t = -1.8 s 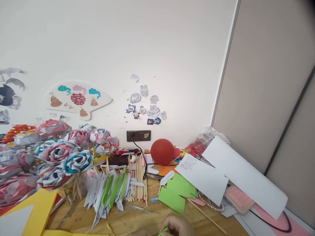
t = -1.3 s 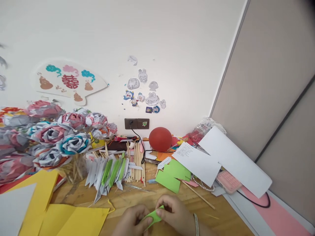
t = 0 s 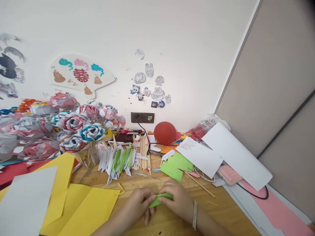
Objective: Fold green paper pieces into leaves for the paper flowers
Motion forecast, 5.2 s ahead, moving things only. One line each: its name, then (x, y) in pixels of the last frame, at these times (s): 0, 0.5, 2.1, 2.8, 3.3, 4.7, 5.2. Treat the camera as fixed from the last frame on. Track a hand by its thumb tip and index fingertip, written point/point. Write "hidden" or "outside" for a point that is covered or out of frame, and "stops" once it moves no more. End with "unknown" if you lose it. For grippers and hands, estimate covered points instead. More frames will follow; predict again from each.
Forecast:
green paper leaf piece: (160, 199) (159, 199) (149, 184) (158, 186) (159, 188) (156, 194) (157, 194)
left hand: (161, 194)/(153, 207) (159, 194)/(151, 207) (151, 181)/(152, 189) (149, 199)/(158, 194) (151, 198)/(157, 202) (153, 206)/(155, 210) (154, 203)/(155, 208)
right hand: (158, 198)/(159, 199) (159, 195)/(162, 202) (156, 211)/(153, 194) (157, 205)/(153, 206) (161, 198)/(159, 203) (156, 211)/(161, 206) (159, 205)/(162, 204)

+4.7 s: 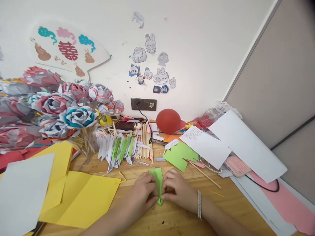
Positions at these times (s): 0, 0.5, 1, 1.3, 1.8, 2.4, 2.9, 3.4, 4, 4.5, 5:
green paper leaf piece: (158, 184) (159, 183) (158, 182) (160, 181) (159, 183) (159, 182) (160, 182) (158, 189) (161, 179) (163, 179) (163, 184)
left hand: (155, 195)/(158, 199) (157, 192)/(157, 197) (157, 191)/(158, 195) (156, 193)/(158, 194) (157, 192)/(158, 193) (158, 191)/(158, 194) (158, 192)/(158, 194) (146, 180)/(159, 177) (150, 193)/(152, 193) (155, 190)/(157, 193) (158, 194)/(163, 200)
right hand: (159, 200)/(163, 195) (162, 194)/(165, 193) (164, 194)/(165, 193) (160, 200)/(164, 192) (169, 188)/(167, 185) (166, 193)/(165, 194) (164, 194)/(165, 184) (163, 200)/(162, 186) (168, 175)/(169, 182) (171, 180)/(167, 185) (166, 194)/(166, 197)

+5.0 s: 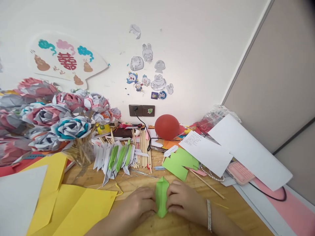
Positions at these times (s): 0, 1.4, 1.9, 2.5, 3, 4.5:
green paper leaf piece: (162, 197) (162, 193) (163, 195) (161, 194) (161, 193) (158, 189)
left hand: (157, 209)/(162, 216) (157, 206)/(159, 206) (157, 206)/(157, 203) (155, 203)/(155, 204) (158, 214)/(162, 216) (147, 194)/(150, 204)
right hand: (165, 208)/(166, 212) (162, 214)/(164, 201) (172, 198)/(168, 198) (164, 209)/(166, 203) (166, 207)/(167, 205) (168, 190)/(168, 193)

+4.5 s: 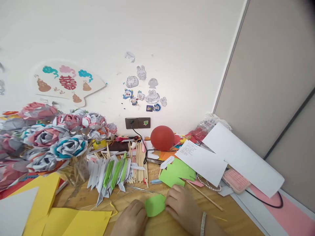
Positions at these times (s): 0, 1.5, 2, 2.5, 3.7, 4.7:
green paper leaf piece: (155, 205) (154, 204) (154, 206) (156, 208) (157, 211) (156, 210)
left hand: (143, 212)/(147, 223) (136, 220)/(146, 213) (141, 211)/(143, 210) unknown
right hand: (165, 206)/(166, 209) (168, 204)/(166, 202) (168, 206)/(165, 206) (169, 208)/(166, 205) (163, 206)/(160, 204) (165, 205)/(159, 207)

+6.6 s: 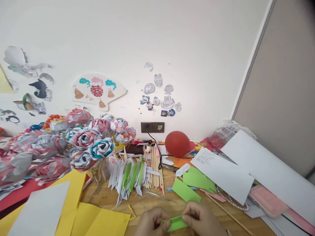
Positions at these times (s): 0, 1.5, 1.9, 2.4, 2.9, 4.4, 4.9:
green paper leaf piece: (176, 224) (174, 224) (175, 226) (176, 226) (175, 225) (174, 223) (174, 217)
left hand: (171, 221)/(167, 227) (172, 221)/(172, 229) (171, 222)/(172, 229) (172, 225)/(173, 228) (168, 219)/(164, 225) (177, 226)/(169, 226) (173, 216)/(165, 218)
right hand: (179, 216)/(184, 222) (178, 217)/(179, 224) (178, 219)/(178, 222) (179, 222)/(180, 229) (180, 220)/(181, 226) (177, 225)/(173, 220) (179, 219)/(179, 217)

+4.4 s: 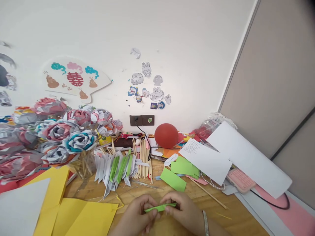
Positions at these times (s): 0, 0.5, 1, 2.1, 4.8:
green paper leaf piece: (160, 207) (160, 203) (159, 198) (158, 198) (153, 193)
left hand: (162, 210)/(156, 211) (159, 202)/(152, 204) (156, 196)/(152, 199) (155, 195)/(153, 205) unknown
right hand: (163, 209)/(160, 205) (165, 203)/(165, 202) (166, 202)/(169, 206) (168, 201)/(161, 196) (155, 193)/(156, 190)

